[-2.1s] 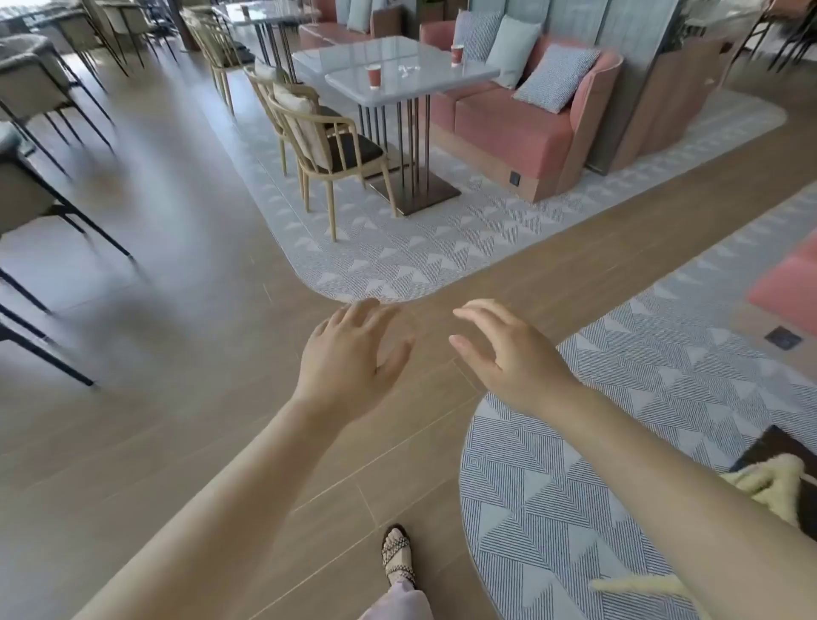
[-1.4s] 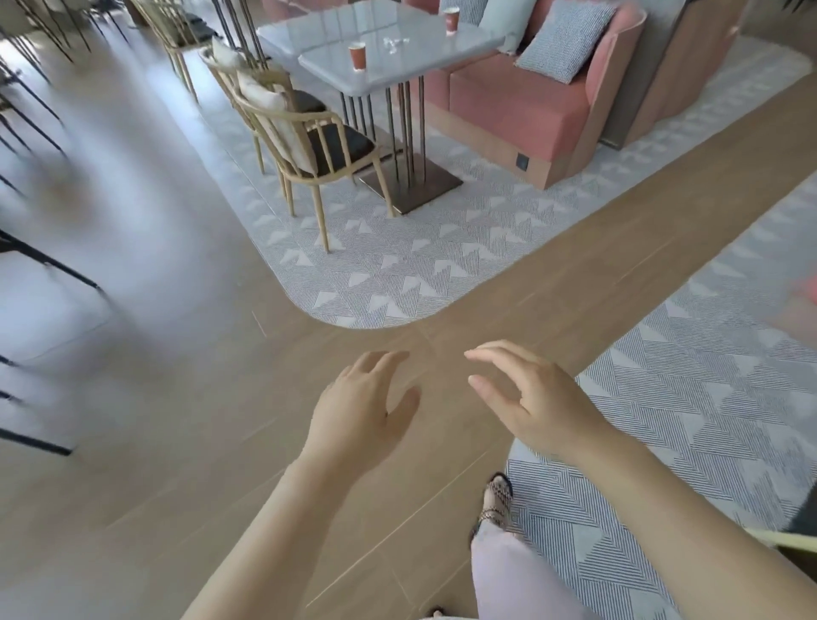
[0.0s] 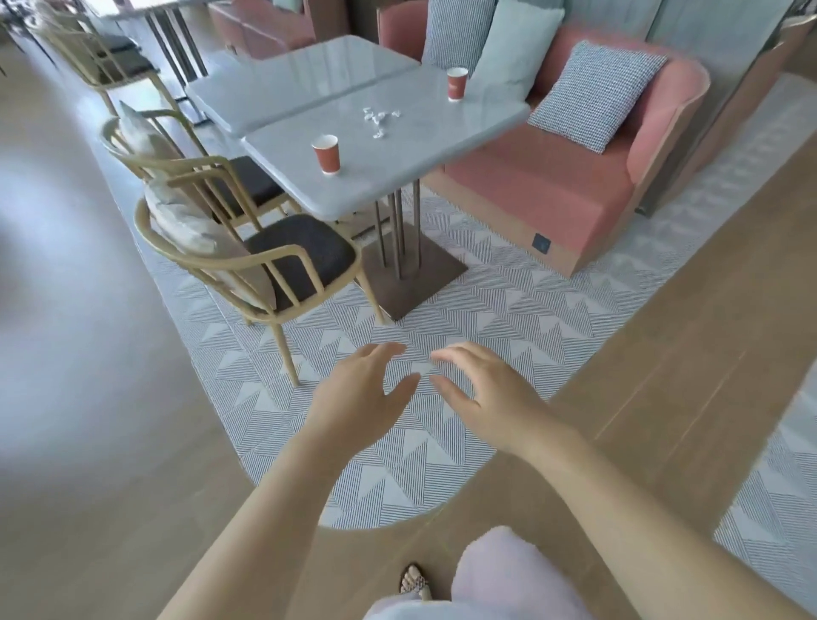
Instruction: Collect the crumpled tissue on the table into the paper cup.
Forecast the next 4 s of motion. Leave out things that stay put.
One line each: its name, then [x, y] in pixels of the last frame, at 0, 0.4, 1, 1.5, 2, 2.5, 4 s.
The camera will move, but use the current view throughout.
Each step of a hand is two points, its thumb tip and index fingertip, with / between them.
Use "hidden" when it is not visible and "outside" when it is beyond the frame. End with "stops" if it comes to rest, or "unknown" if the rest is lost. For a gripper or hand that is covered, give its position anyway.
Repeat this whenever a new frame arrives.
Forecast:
left hand: [418, 370]/[406, 341] [455, 249]/[450, 238] [475, 156]/[470, 151] [420, 107]/[418, 106] [393, 106]/[395, 107] [389, 118]/[386, 115] [384, 120]/[369, 111]
right hand: [430, 373]/[427, 349] [461, 244]/[461, 230] [486, 154]/[484, 151] [429, 98]/[428, 98] [410, 99]/[410, 102] [408, 104]/[407, 108] [397, 112]/[380, 108]

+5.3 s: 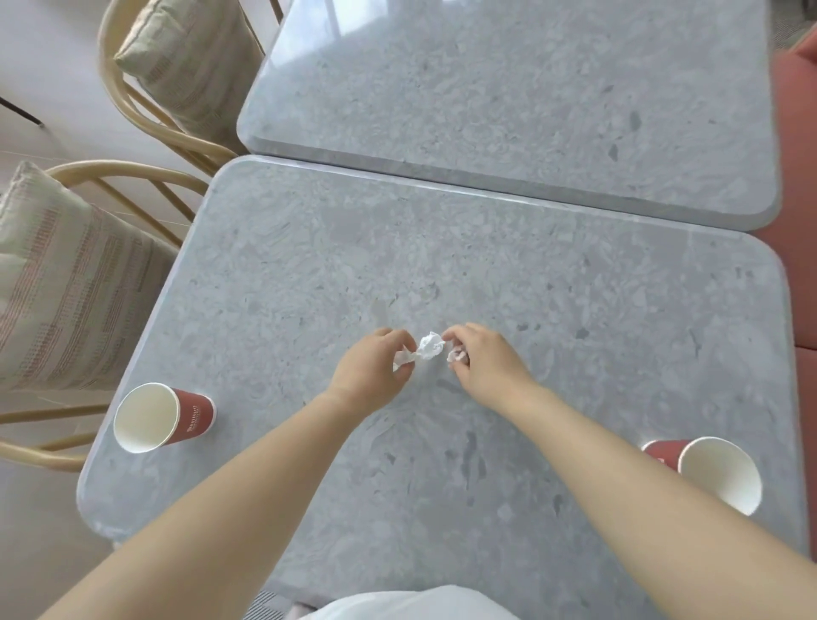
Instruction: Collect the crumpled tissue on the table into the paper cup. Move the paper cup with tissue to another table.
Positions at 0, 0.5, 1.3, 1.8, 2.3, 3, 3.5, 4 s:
red paper cup: [163, 417] [163, 417] [163, 417] [168, 413] [242, 416] [548, 477] [567, 483] [496, 487]
red paper cup: [709, 472] [709, 472] [709, 472] [709, 472] [709, 472] [709, 472] [689, 456] [565, 455]
crumpled white tissue pieces: [428, 348] [342, 395] [140, 413] [148, 430] hidden hidden hidden hidden
left hand: [411, 359]/[412, 348] [336, 405]/[340, 397] [119, 437]/[124, 387] [143, 453]/[151, 409] [215, 445]/[238, 431] [547, 514]/[572, 499] [575, 517]/[595, 498] [492, 519]/[515, 494]
right hand: [455, 356]/[443, 339] [352, 398]/[357, 396] [137, 423]/[131, 401] [173, 437]/[152, 415] [276, 472]/[263, 449] [627, 540]/[619, 501] [697, 526]/[680, 474] [595, 517]/[569, 489]

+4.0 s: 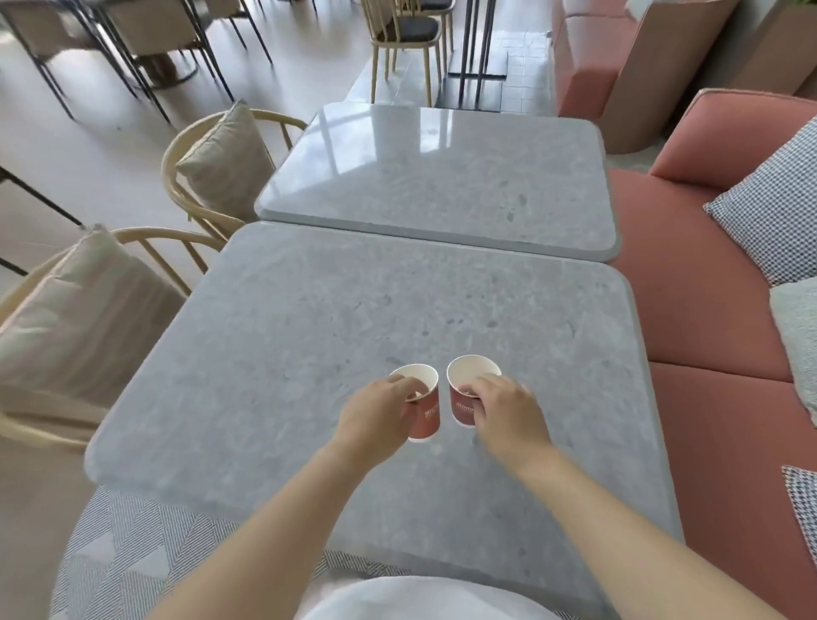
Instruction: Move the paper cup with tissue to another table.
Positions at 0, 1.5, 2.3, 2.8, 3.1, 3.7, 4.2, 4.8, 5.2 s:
red paper cup: [419, 401] outside hidden outside outside outside outside outside outside
red paper cup: [471, 387] outside outside outside outside outside outside outside outside

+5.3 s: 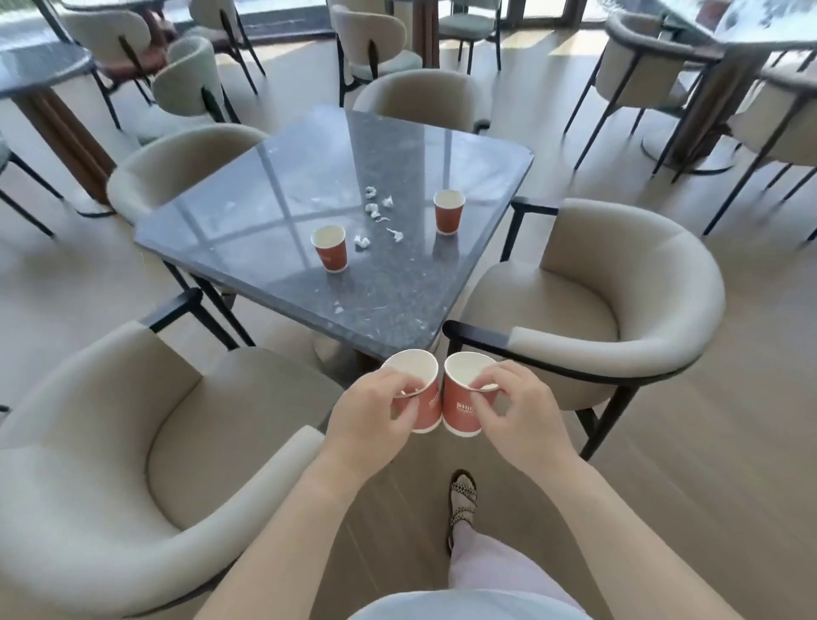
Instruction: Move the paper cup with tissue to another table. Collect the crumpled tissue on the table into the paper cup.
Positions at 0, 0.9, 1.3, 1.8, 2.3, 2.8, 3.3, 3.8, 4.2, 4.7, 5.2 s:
red paper cup: [417, 389] [400, 250] [369, 252] stops
red paper cup: [467, 392] [436, 250] [407, 250] stops
crumpled white tissue pieces: [361, 242] [361, 242] [361, 242] [361, 242] [361, 242] [361, 242] [367, 238] [359, 250] [366, 214] [371, 211] [371, 202]
crumpled white tissue pieces: [396, 235] [396, 235] [396, 235] [396, 235] [396, 235] [396, 235] [396, 233] [386, 220] [387, 220] [389, 206] [390, 199]
left hand: [411, 402]/[424, 390] [401, 260]/[410, 251] [368, 256]/[375, 254] [363, 259]/[368, 259] [370, 232]/[369, 228] [359, 210]/[362, 207] [369, 227]/[371, 224] [355, 234]/[368, 232] [359, 205]/[366, 201] [374, 219]/[371, 202] [369, 201]/[370, 199]
right hand: [475, 398]/[472, 394] [446, 252]/[439, 249] [414, 251]/[411, 250] [407, 252]/[405, 252] [401, 231]/[402, 228] [389, 209]/[387, 208] [394, 228]/[388, 225] [382, 217]/[379, 214] [392, 214]/[385, 217] [389, 208]/[382, 200] [391, 196]/[384, 193]

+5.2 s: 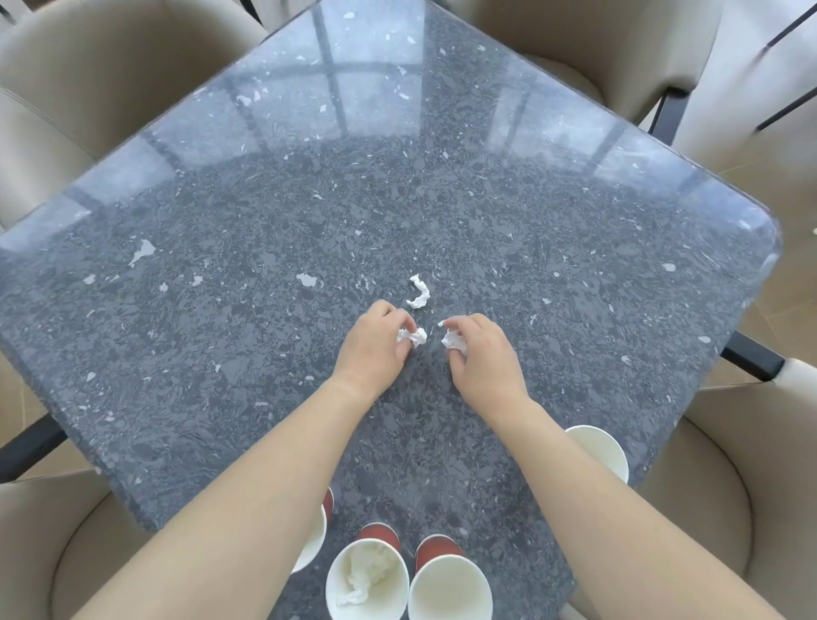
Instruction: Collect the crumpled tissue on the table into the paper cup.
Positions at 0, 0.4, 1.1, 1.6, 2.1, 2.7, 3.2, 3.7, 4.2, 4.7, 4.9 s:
red paper cup: [368, 575] [368, 575] [368, 575] [368, 575] [368, 575] [387, 570] [270, 558] [292, 542] [442, 498] [502, 449] [498, 443]
red paper cup: [448, 584] [448, 584] [448, 584] [448, 584] [448, 584] [454, 580] [410, 543] [401, 542] [541, 531] [609, 472] [579, 459]
red paper cup: [311, 533] [311, 533] [311, 533] [311, 533] [311, 533] [311, 533] [311, 533] [311, 533] [447, 515] [500, 469] [496, 464]
red paper cup: [597, 453] [597, 453] [597, 453] [597, 453] [597, 453] [597, 453] [597, 453] [597, 453] [597, 453] [597, 453] [552, 484]
crumpled white tissue pieces: [412, 336] [433, 322] [402, 452] [394, 598] [374, 619] [319, 614] [258, 608] [284, 576] hidden hidden hidden
crumpled white tissue pieces: [453, 340] [450, 341] [461, 467] outside outside hidden hidden hidden hidden hidden hidden
left hand: [410, 336]/[412, 329] [420, 314]/[424, 313] [405, 450]/[404, 443] [398, 599]/[402, 580] [384, 619]/[395, 599] outside/[403, 596] outside/[282, 616] [275, 601]/[302, 587] [436, 549]/[459, 535] [499, 497]/[517, 486] [488, 494]/[514, 485]
right hand: [457, 344]/[445, 323] [455, 341]/[445, 336] [465, 468]/[445, 466] outside outside outside [401, 615]/[394, 592] [394, 610]/[385, 592] [540, 606]/[526, 589] [619, 537]/[605, 524] [583, 519]/[574, 509]

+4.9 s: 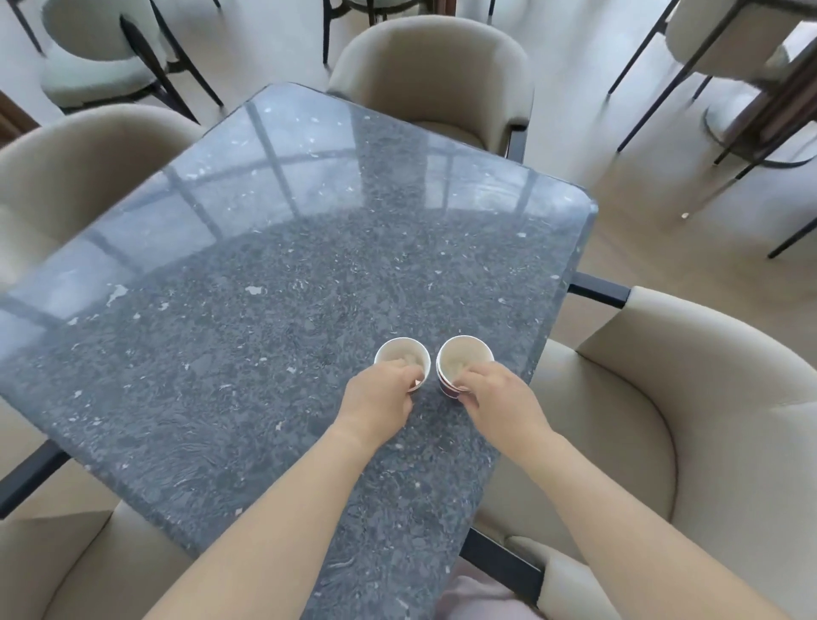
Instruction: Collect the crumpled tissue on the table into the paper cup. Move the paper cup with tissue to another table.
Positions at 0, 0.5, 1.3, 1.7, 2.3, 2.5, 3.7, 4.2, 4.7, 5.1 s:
red paper cup: [403, 362] [405, 360] outside outside outside outside outside outside outside outside
red paper cup: [463, 360] [458, 357] outside outside outside outside outside outside outside outside
red paper cup: [410, 384] [413, 386] outside outside outside outside outside outside outside outside
red paper cup: [452, 387] [448, 386] outside outside outside outside outside outside outside outside
left hand: [397, 392]/[416, 385] [403, 371]/[414, 359] outside outside outside outside outside outside outside outside
right hand: [463, 390]/[460, 390] [462, 381]/[462, 384] outside outside outside outside outside outside outside outside

